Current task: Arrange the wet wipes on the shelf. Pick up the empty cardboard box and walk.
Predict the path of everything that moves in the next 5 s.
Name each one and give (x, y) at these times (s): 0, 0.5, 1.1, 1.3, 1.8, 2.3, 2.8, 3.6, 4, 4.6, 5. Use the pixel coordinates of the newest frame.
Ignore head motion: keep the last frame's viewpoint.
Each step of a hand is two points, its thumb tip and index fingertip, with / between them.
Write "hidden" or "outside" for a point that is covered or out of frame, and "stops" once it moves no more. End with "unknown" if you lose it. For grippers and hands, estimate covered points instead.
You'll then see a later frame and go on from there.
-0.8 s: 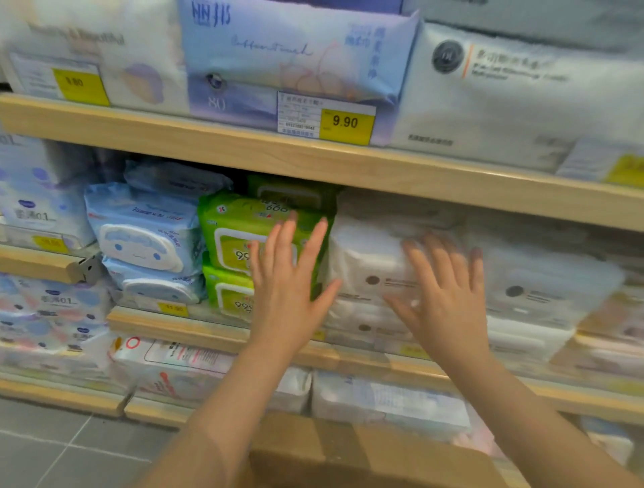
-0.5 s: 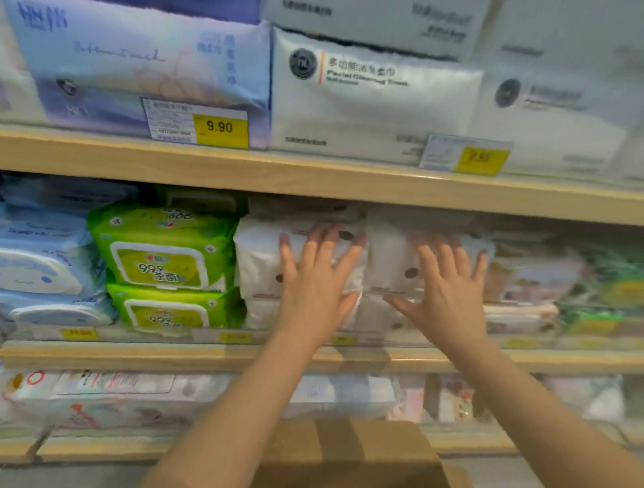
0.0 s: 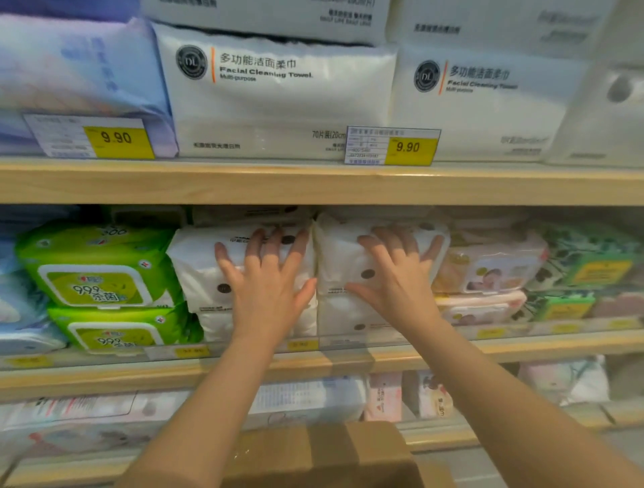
empty brown cardboard box: (327, 461) (327, 461) (327, 461) (327, 461) outside outside outside hidden hidden hidden hidden
left hand: (309, 280)/(295, 233) (313, 273)/(298, 231) (257, 329)/(235, 278) (215, 461)/(194, 404) outside outside unknown
right hand: (350, 287)/(365, 239) (336, 279)/(361, 240) (385, 297)/(387, 243) (415, 413)/(415, 347) outside outside/(459, 478) outside/(583, 208) unknown

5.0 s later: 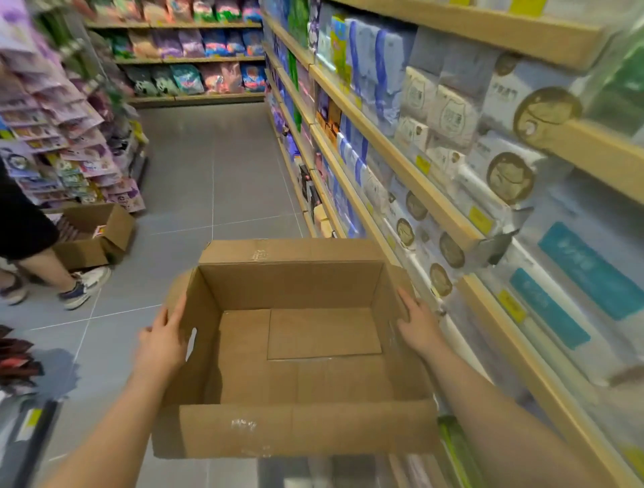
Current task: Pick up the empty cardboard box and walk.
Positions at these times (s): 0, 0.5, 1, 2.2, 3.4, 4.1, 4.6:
empty brown cardboard box: (295, 345) (258, 235) (232, 157) (220, 75) (215, 42) (216, 34) (220, 40)
left hand: (179, 332)/(183, 292) (172, 237)/(174, 212) (182, 159)/(182, 145) (187, 79)/(185, 72) (192, 45)/(192, 40) (194, 35)/(194, 31) (203, 48)/(204, 44)
right hand: (399, 321)/(397, 284) (338, 226)/(336, 203) (301, 167)/(304, 152) (262, 85)/(265, 77) (246, 53)/(249, 49) (241, 39)/(243, 36) (243, 50)/(246, 47)

